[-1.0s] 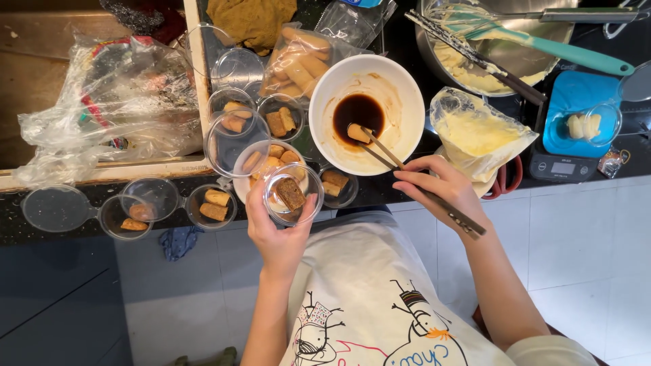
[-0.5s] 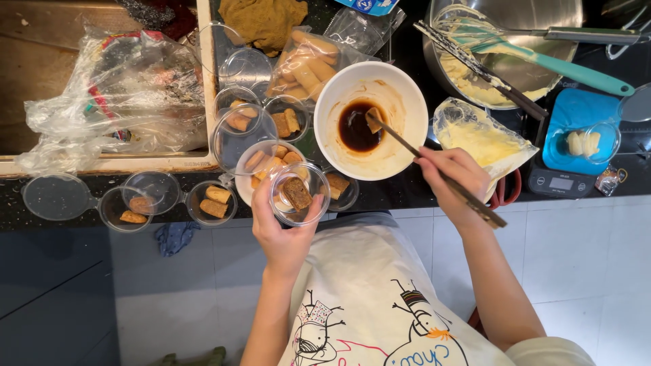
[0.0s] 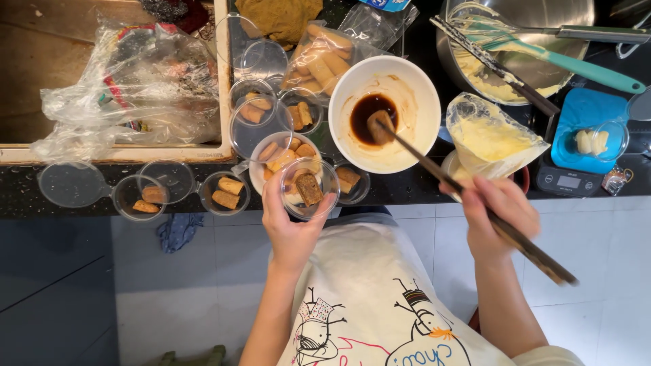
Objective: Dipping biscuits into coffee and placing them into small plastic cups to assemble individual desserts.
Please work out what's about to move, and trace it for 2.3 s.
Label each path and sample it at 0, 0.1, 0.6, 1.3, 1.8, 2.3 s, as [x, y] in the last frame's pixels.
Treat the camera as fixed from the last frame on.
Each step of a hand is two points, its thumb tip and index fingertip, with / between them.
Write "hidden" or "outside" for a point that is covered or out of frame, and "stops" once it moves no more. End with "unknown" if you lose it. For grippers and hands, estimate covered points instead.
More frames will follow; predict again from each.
wooden chopsticks: [475, 201] [473, 233] [411, 264] [523, 226] [386, 143] [376, 140]
clear plastic cup with hinged lid: [308, 189] [307, 190] [302, 203] [282, 205] [286, 212] [310, 209]
ladyfinger biscuit piece: [380, 127] [356, 157] [288, 210] [277, 211] [280, 218] [305, 214]
left hand: [331, 195]/[286, 168] [332, 196]/[287, 167] [325, 209]/[281, 180] [311, 209]/[264, 183] [314, 215]/[267, 189] [337, 219]/[298, 184]
right hand: [465, 186]/[471, 174] [468, 215]/[477, 208] [389, 252]/[388, 234] [598, 228]/[537, 238] [363, 143]/[350, 116] [466, 191]/[499, 181]

